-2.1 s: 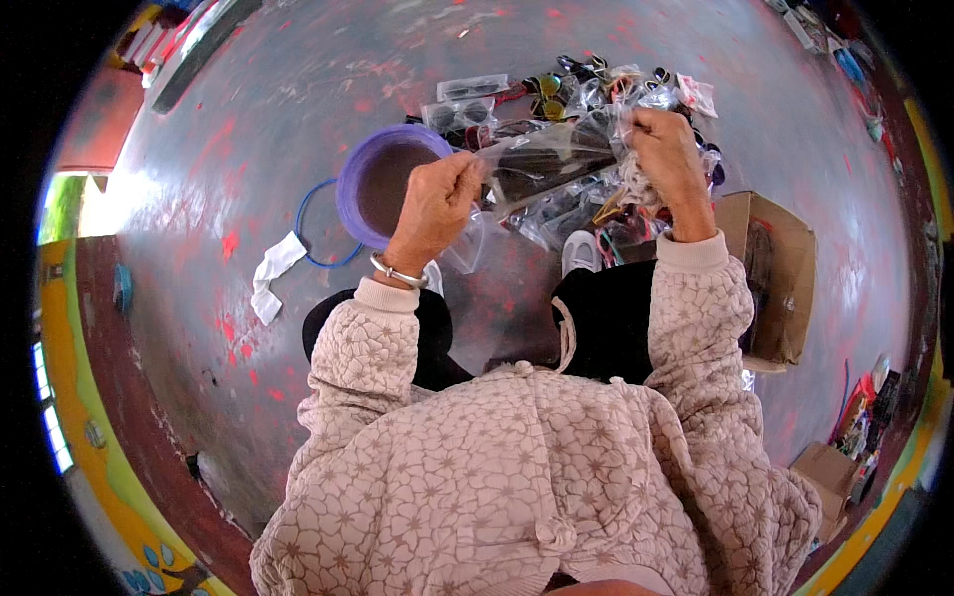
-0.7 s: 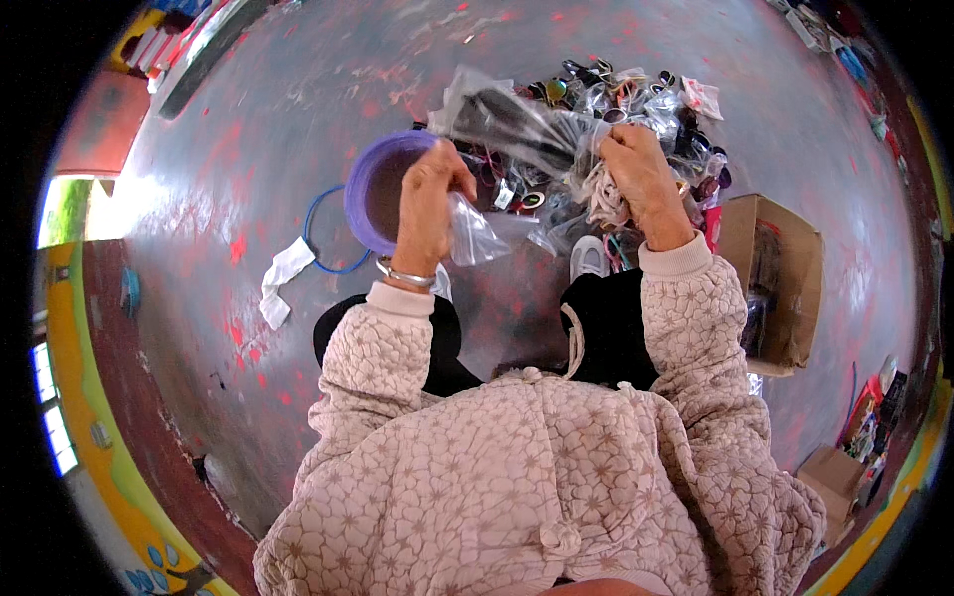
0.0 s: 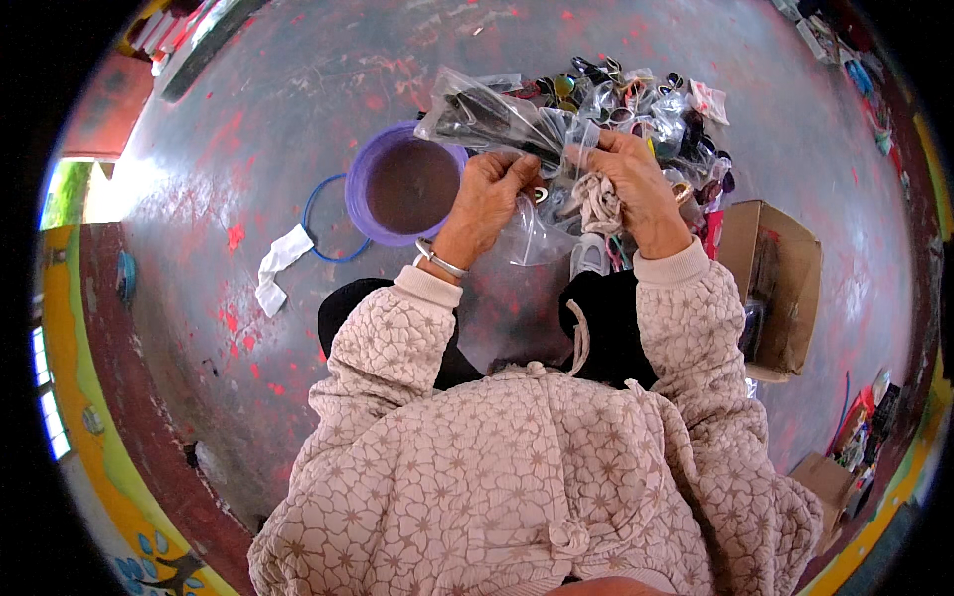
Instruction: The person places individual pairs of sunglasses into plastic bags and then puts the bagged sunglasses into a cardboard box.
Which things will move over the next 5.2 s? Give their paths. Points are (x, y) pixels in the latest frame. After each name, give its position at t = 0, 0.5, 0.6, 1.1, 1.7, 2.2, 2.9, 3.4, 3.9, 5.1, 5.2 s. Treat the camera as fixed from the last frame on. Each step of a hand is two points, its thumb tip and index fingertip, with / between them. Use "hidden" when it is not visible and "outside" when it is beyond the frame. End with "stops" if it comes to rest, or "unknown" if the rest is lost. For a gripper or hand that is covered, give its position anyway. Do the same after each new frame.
black sunglasses with blue mirrored lenses: (514, 127) (537, 99) (535, 101) (510, 111) (508, 123) (547, 118) (512, 129) (519, 131) (522, 153) (567, 218) (567, 218)
crumpled, dirty plastic sleeve: (499, 119) (528, 84) (520, 85) (483, 90) (475, 93) (504, 79) (476, 69) (494, 69) (496, 91) (586, 157) (587, 157)
clean clear plastic bag: (529, 235) (511, 227) (535, 230) (437, 182) (507, 197) (533, 209) (495, 193) (521, 223) (502, 227) (527, 280) (526, 283)
beige wiping cloth: (595, 201) (591, 180) (579, 185) (560, 200) (553, 209) (567, 185) (542, 199) (535, 197) (574, 207) (635, 167) (635, 168)
left hand: (537, 156)/(541, 181) (505, 149)/(509, 162) (531, 155)/(523, 154) (541, 171)/(537, 163) (499, 140)/(487, 145) (522, 137)/(498, 138) (471, 120)/(460, 129) (506, 141)/(517, 133) (508, 163)/(518, 167) (546, 225)/(559, 222) (543, 227)/(555, 227)
right hand: (575, 145)/(566, 149) (589, 126)/(581, 133) (585, 128)/(581, 141) (562, 136)/(574, 151) (554, 146)/(557, 152) (573, 125)/(564, 147) (544, 139)/(539, 158) (538, 138)/(547, 154) (560, 146)/(569, 134) (622, 108)/(629, 115) (624, 109)/(631, 118)

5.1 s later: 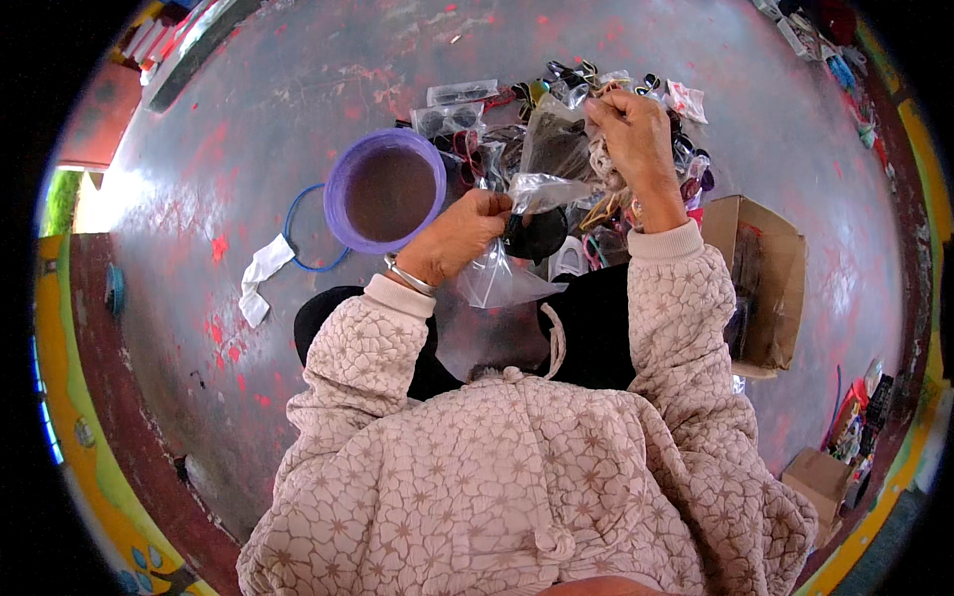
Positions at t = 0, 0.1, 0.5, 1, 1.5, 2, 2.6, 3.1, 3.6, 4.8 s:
black sunglasses with blue mirrored lenses: (537, 216) (537, 216) (491, 210) (511, 220) (497, 187) (513, 208) (520, 217) (526, 226) (500, 182) (471, 171)
crumpled, dirty plastic sleeve: (553, 153) (555, 154) (496, 145) (517, 169) (492, 138) (518, 143) (534, 162) (552, 172) (517, 122) (505, 118)
clean clear plastic bag: (499, 280) (498, 283) (490, 250) (473, 283) (480, 257) (478, 278) (475, 287) (485, 298) (488, 279) (482, 268)
beige wiping cloth: (604, 161) (604, 163) (586, 182) (563, 209) (557, 217) (569, 199) (582, 179) (593, 167) (576, 172) (545, 187)
left hand: (515, 223)/(529, 221) (512, 225)/(525, 226) (489, 206)/(476, 214) (505, 221)/(491, 232) (486, 192)/(499, 201) (496, 213)/(502, 220) (506, 229)/(492, 226) (511, 230)/(511, 238) (484, 199)/(498, 206) (459, 174)/(453, 206)
right hand: (588, 103)/(596, 110) (590, 104)/(599, 113) (500, 186)/(504, 166) (532, 153)/(540, 145) (513, 165)/(529, 149) (547, 142)/(551, 142) (545, 123)/(551, 123) (569, 122)/(578, 127) (563, 102)/(563, 130) (533, 128)/(545, 131)

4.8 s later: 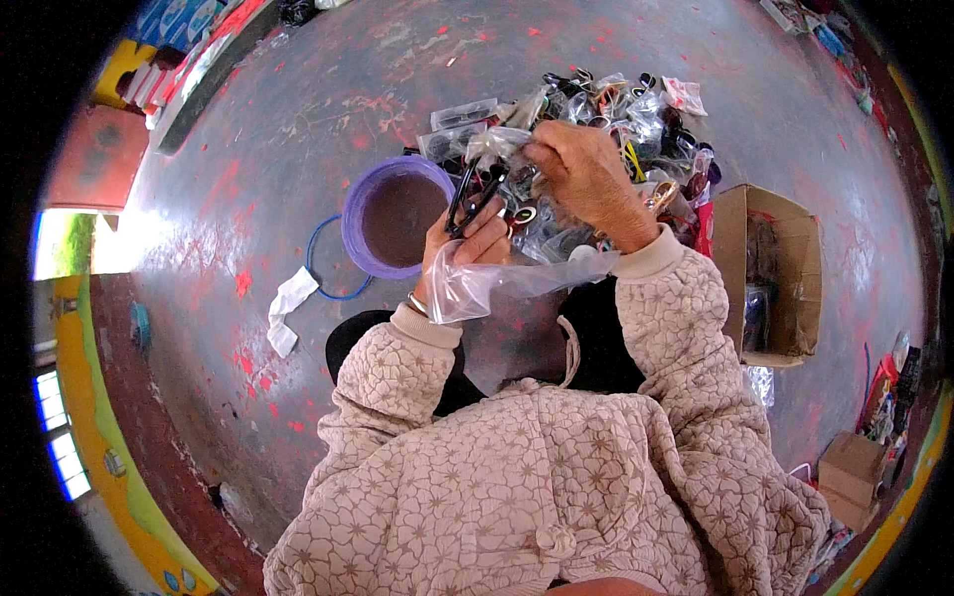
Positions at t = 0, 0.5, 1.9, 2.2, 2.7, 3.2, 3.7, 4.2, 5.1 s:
black sunglasses with blue mirrored lenses: (477, 194) (504, 204) (544, 253) (532, 239) (536, 234) (524, 227) (535, 234) (505, 192) (519, 202)
crumpled, dirty plastic sleeve: (504, 140) (532, 134) (573, 193) (548, 183) (559, 175) (536, 162) (569, 170) (507, 120) (507, 124)
clean clear plastic bag: (496, 285) (516, 307) hidden hidden (497, 317) (484, 307) (486, 313) (509, 285) (530, 282)
beige wiping cloth: (550, 201) hidden (598, 159) (616, 197) (600, 175) (584, 219) (611, 175) hidden hidden
left hand: (467, 198)/(464, 229) (508, 217)/(516, 234) (526, 261)/(512, 263) (517, 246)/(504, 252) (520, 246)/(511, 257) (512, 242)/(505, 244) (514, 252)/(512, 242) (505, 243)/(497, 210) (512, 215)/(509, 226)
right hand: (532, 147)/(544, 147) (569, 124)/(569, 120) (584, 105)/(603, 113) (568, 142)/(572, 139) (576, 134)/(578, 133) (544, 164)/(550, 147) (592, 130)/(600, 132) (530, 174)/(549, 165) (534, 166)/(545, 161)

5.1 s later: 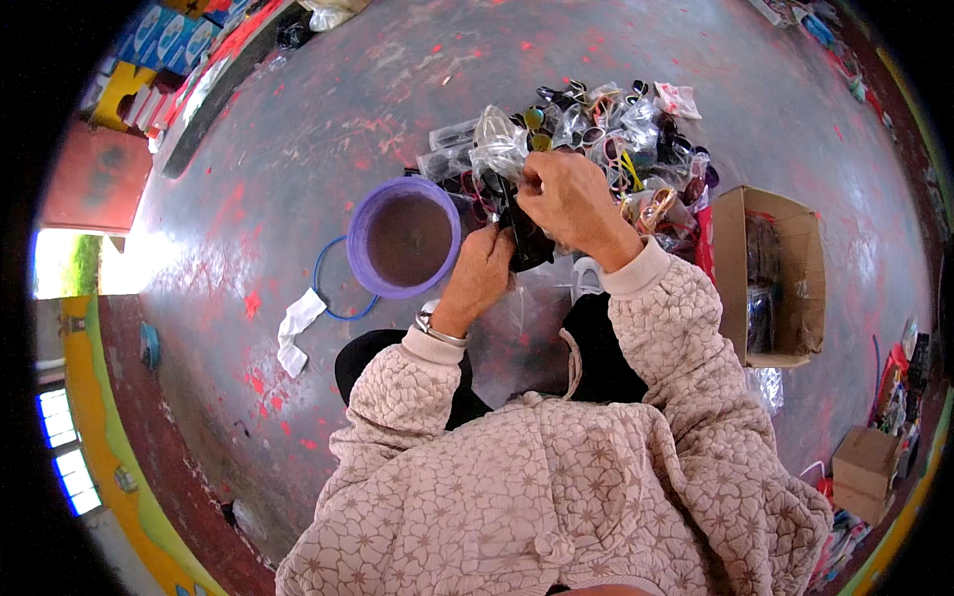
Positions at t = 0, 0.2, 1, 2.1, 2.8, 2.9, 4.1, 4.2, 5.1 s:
black sunglasses with blue mirrored lenses: (516, 221) (517, 217) (480, 211) (486, 216) (482, 220) (485, 223) (538, 247) (548, 253) (523, 245)
crumpled, dirty plastic sleeve: (499, 145) (504, 142) (495, 138) (485, 148) (505, 145) (506, 147) (551, 171) (567, 182) (555, 162)
clean clear plastic bag: (529, 298) (531, 295) (493, 318) (510, 309) (499, 319) (499, 323) (533, 319) (532, 322) (518, 349)
beige wiping cloth: hidden hidden (530, 220) hidden (528, 223) (531, 222) (619, 179) (609, 200) (615, 169)
left hand: (509, 233)/(507, 244) (514, 241)/(507, 240) (470, 228)/(477, 258) (481, 224)/(488, 252) (470, 229)/(476, 262) (476, 234)/(480, 268) (527, 277)/(519, 272) (528, 274)/(519, 275) (499, 281)/(496, 270)
right hand: (528, 184)/(538, 179) (534, 178)/(542, 177) (514, 174)/(519, 166) (509, 183)/(508, 173) (515, 169)/(516, 156) (527, 159)/(529, 149) (601, 113)/(588, 117) (576, 136)/(568, 129) (596, 114)/(597, 130)

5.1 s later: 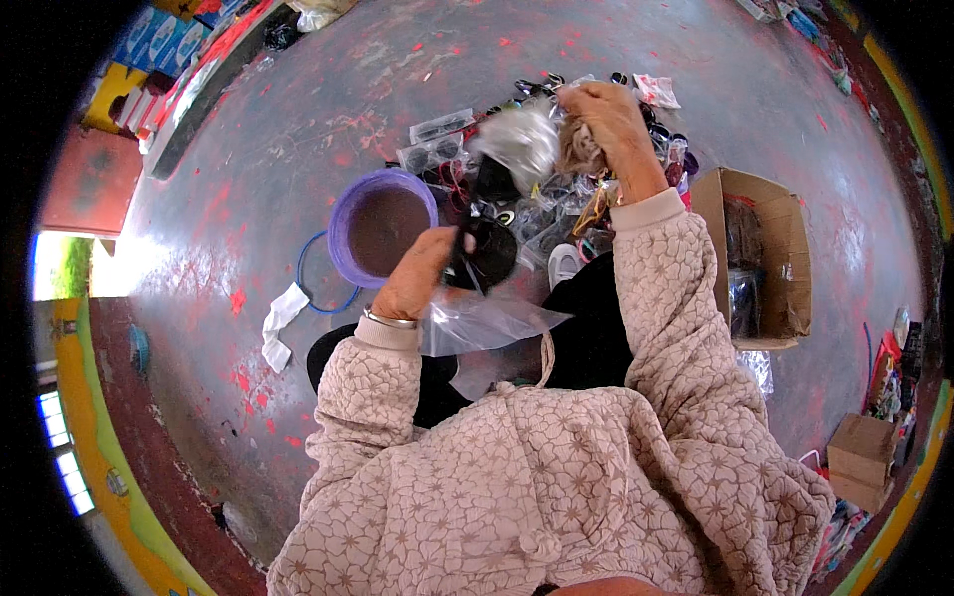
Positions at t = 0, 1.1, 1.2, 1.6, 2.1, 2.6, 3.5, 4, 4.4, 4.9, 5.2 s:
black sunglasses with blue mirrored lenses: (487, 219) (485, 207) (489, 201) (405, 185) (404, 167) (428, 174) (471, 229) (426, 208) (448, 221) (460, 228) (445, 236)
crumpled, dirty plastic sleeve: (520, 142) (573, 79) (563, 75) (716, 216) (688, 432) hidden hidden hidden hidden hidden hidden
clean clear plastic bag: (484, 323) (478, 304) (464, 302) (428, 269) (425, 240) (443, 299) (463, 307) (437, 344) (456, 318) (480, 322) (472, 330)
beige wiping cloth: (580, 146) (607, 130) (611, 133) (733, 271) (698, 459) (773, 325) (477, 189) (523, 185) (510, 198) (479, 191) (540, 150)
left hand: (464, 255)/(461, 244) (471, 233)/(478, 247) (468, 231)/(472, 239) (422, 239)/(404, 208) (406, 215)/(400, 198) (403, 205)/(410, 235) (462, 252)/(454, 262) (407, 240)/(408, 280) (432, 220)/(463, 233) (441, 230)/(457, 240) (434, 257)/(464, 247)
right hand: (558, 93)/(562, 109) (610, 76)/(601, 82) (610, 81)/(602, 85) (745, 240)/(740, 240) (704, 439)/(703, 440) (801, 293)/(784, 296) (460, 127)/(466, 116) (484, 124)/(460, 130) (456, 154)/(458, 165) (471, 112)/(473, 121) (515, 94)/(529, 94)

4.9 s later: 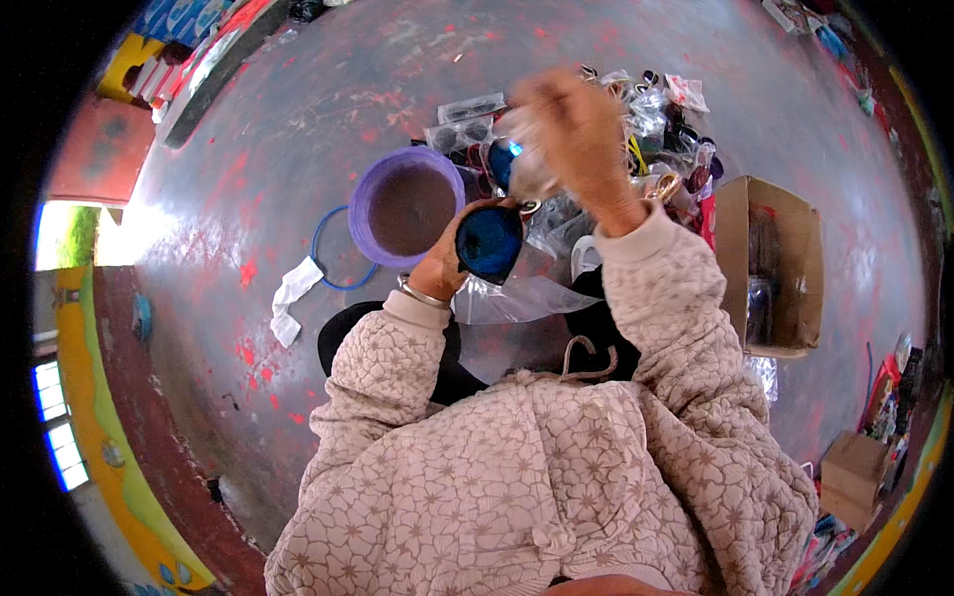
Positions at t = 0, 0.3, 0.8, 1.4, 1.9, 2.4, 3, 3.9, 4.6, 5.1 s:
black sunglasses with blue mirrored lenses: (501, 204) (487, 210) (435, 146) (450, 168) (482, 191) (419, 162) (513, 227) (492, 185) (438, 133) (441, 124)
clean clear plastic bag: (514, 301) (507, 308) (483, 266) (512, 240) (508, 285) (488, 225) (482, 286) hidden (505, 236) (499, 228)
beige wiping cloth: (534, 167) (588, 135) (460, 221) (556, 153) (580, 111) (562, 178) (504, 165) (591, 111) (479, 179) (474, 161)
left hand: (482, 204)/(496, 216) (475, 230)/(504, 224) (446, 210)/(472, 175) (446, 192)/(452, 164) (489, 232)/(489, 200) (395, 190)/(418, 157) (509, 206)/(504, 202) (492, 186)/(473, 198) (460, 147)/(463, 170) (461, 152)/(471, 162)
right hand: (535, 87)/(533, 96) (569, 77)/(581, 78) (424, 188)/(432, 180) (554, 81)/(557, 102) (591, 41)/(603, 58) (544, 112)/(549, 130) (491, 99)/(501, 95) (595, 71)/(602, 65) (479, 145)/(478, 138) (476, 127)/(477, 126)

